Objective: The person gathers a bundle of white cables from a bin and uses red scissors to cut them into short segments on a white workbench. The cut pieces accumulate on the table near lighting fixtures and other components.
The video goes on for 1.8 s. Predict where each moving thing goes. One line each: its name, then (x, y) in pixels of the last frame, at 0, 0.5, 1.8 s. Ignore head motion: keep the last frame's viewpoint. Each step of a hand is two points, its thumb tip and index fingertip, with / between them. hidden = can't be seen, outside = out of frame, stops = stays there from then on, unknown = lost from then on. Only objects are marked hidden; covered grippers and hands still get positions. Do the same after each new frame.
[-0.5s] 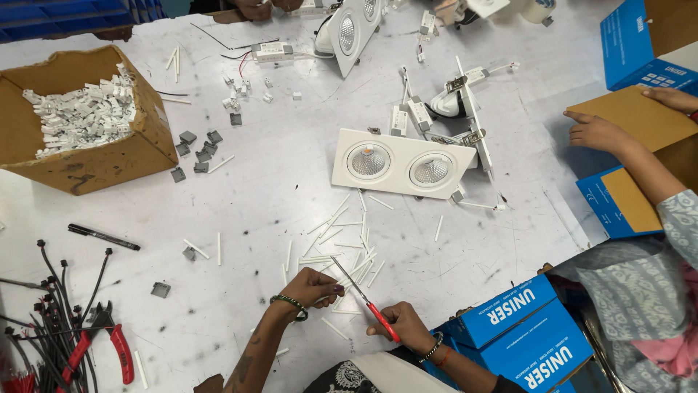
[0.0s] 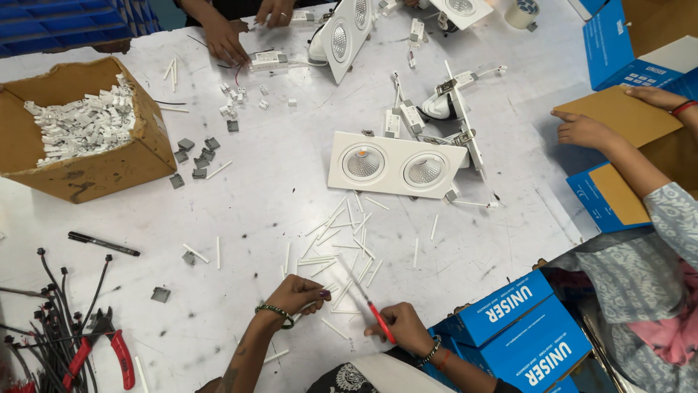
red-handled scissors: (370, 305) (383, 273) (361, 244)
small bunch of white cable pieces: (330, 288) (353, 296) (334, 274)
left hand: (326, 292)/(328, 300) (352, 301)/(351, 307) (328, 280)/(334, 285)
right hand: (368, 333)/(384, 336) (364, 294)/(363, 288) (347, 260)/(346, 256)

